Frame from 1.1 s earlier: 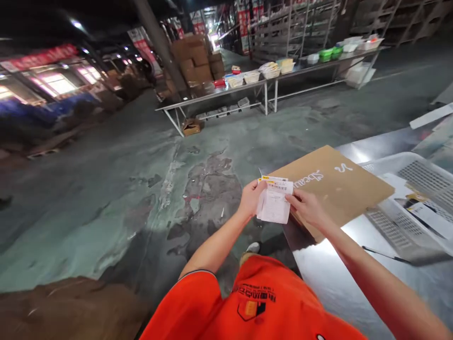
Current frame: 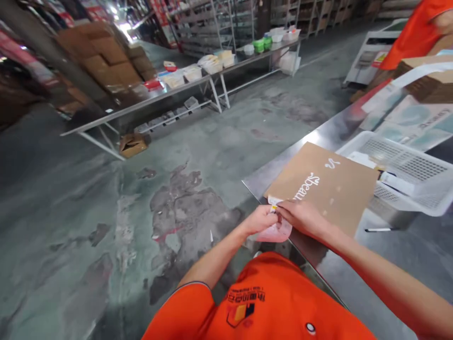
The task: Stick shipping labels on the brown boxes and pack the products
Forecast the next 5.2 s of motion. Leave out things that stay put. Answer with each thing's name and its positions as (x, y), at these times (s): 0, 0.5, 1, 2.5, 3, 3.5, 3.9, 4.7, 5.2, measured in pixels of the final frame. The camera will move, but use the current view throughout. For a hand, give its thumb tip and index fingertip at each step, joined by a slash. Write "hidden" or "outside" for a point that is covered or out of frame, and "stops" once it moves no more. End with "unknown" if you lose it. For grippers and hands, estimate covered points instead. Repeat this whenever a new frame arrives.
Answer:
strip of shipping labels: (275, 223) (280, 214) (281, 224) (330, 240) (324, 230) (307, 210) (302, 200) (305, 201) (306, 203)
black and white pen: (379, 230) (379, 230) (379, 230) (379, 230) (388, 240) (405, 235) (429, 229) (330, 191) (320, 191)
flattened brown box: (324, 189) (324, 189) (324, 189) hidden (422, 174) stops
white shipping label: hidden hidden (318, 205) hidden (415, 172) stops
left hand: (281, 219)/(279, 223) (276, 202)/(295, 210) (279, 212)/(295, 217) (335, 218)/(321, 216) (321, 196)/(316, 200) (314, 166)/(314, 173) (308, 169)/(302, 160) (307, 197)/(312, 176) (306, 196)/(310, 176)

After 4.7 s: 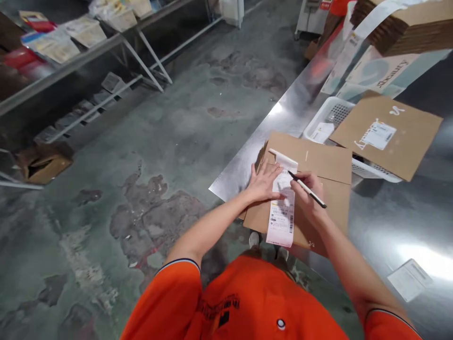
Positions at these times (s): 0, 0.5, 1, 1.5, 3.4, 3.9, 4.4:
strip of shipping labels: (282, 201) (283, 203) (282, 203) (283, 202) (287, 199) (301, 220) (326, 240)
black and white pen: (307, 190) (297, 190) (298, 191) (300, 191) (332, 178) (354, 219) (346, 233)
left hand: (284, 197)/(284, 168) (282, 196)/(283, 168) (282, 195)/(283, 168) (285, 196)/(284, 168) (290, 190)/(285, 177) (307, 220)/(299, 211) (328, 266)/(312, 257)
right hand: (293, 181)/(296, 177) (283, 184)/(285, 186) (285, 185)/(286, 186) (286, 184)/(287, 187) (306, 167)/(312, 164) (367, 206)/(365, 194) (337, 191)/(333, 195)

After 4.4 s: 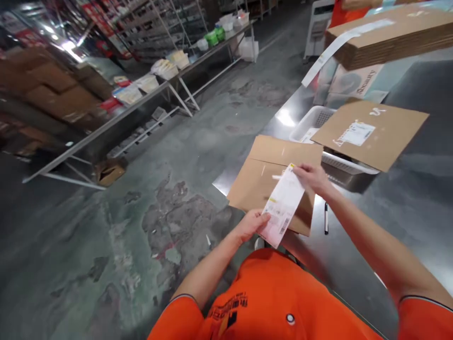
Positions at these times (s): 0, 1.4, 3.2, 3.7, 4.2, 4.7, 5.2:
strip of shipping labels: (282, 206) (256, 241) (363, 287) (434, 295) (407, 283) (392, 254) (363, 236)
white shipping label: hidden (275, 182) (351, 134) stops
left hand: (273, 217)/(274, 222) (250, 242)/(247, 246) (347, 265)/(318, 264) (443, 279)/(399, 276) (412, 263)/(404, 262) (383, 234)/(366, 229) (358, 230)/(340, 237)
right hand: (290, 169)/(293, 176) (276, 172)/(279, 172) (402, 230)/(378, 240) outside unknown

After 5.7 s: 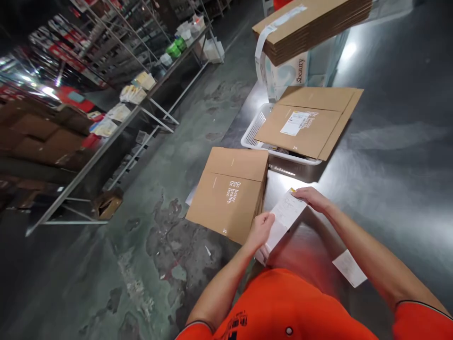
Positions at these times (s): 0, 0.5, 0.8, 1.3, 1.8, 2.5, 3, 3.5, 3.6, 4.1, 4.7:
strip of shipping labels: (282, 222) (265, 237) (265, 238) (213, 278) (189, 271) (181, 234) (195, 232) (204, 243) (208, 238) (207, 238) (188, 240)
flattened brown box: (229, 193) (229, 193) (229, 193) (229, 193) (229, 193) (229, 193) (245, 190) (302, 122) stops
white shipping label: hidden hidden hidden hidden hidden (239, 189) (253, 195) (299, 125) stops
left hand: (275, 214)/(270, 224) (261, 205)/(260, 218) (255, 230)/(263, 238) (213, 273)/(216, 256) (186, 254)/(188, 259) (178, 230)/(187, 227) (187, 231)/(198, 229) (197, 243)/(209, 243) (201, 242)/(211, 243) (203, 222)/(202, 230) (182, 225)/(190, 225)
right hand: (289, 194)/(295, 198) (285, 180)/(292, 181) (267, 209)/(273, 213) (209, 265)/(213, 257) (185, 256)/(194, 254) (213, 195)/(217, 183) (264, 209)/(270, 208) (280, 145)/(303, 133) (241, 175)/(252, 159) (205, 219)/(213, 222) (213, 198)/(216, 185)

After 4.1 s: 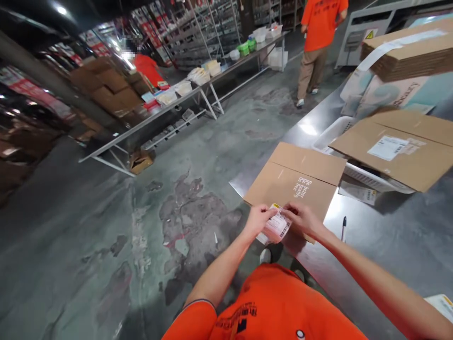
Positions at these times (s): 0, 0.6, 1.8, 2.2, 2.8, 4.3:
strip of shipping labels: (276, 225) (246, 219) (290, 247) (276, 241) (238, 224) (263, 229)
white shipping label: hidden (292, 193) (391, 144) (391, 144) (391, 144) hidden
white shipping label: hidden hidden hidden hidden (280, 185) (382, 144)
left hand: (277, 208)/(269, 215) (245, 204)/(248, 207) (290, 242)/(288, 240) (284, 222)/(277, 225) (238, 216)/(240, 220) (268, 218)/(266, 212)
right hand: (282, 206)/(283, 212) (274, 190)/(279, 179) (302, 221)/(302, 215) (284, 221)/(286, 227) (286, 181)/(291, 171) (270, 212)/(273, 220)

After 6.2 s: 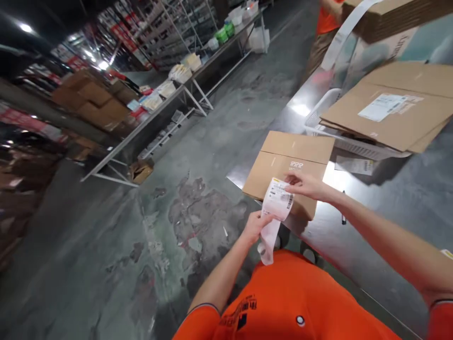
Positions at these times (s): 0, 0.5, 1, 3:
strip of shipping labels: (273, 217) (270, 221) (246, 236) hidden
white shipping label: hidden hidden (282, 179) (401, 122)
left hand: (274, 218)/(273, 220) (270, 199)/(264, 209) (242, 224)/(240, 231) (376, 161)/(372, 164)
right hand: (288, 184)/(288, 175) (277, 193)/(280, 199) (277, 167)/(281, 159) unknown

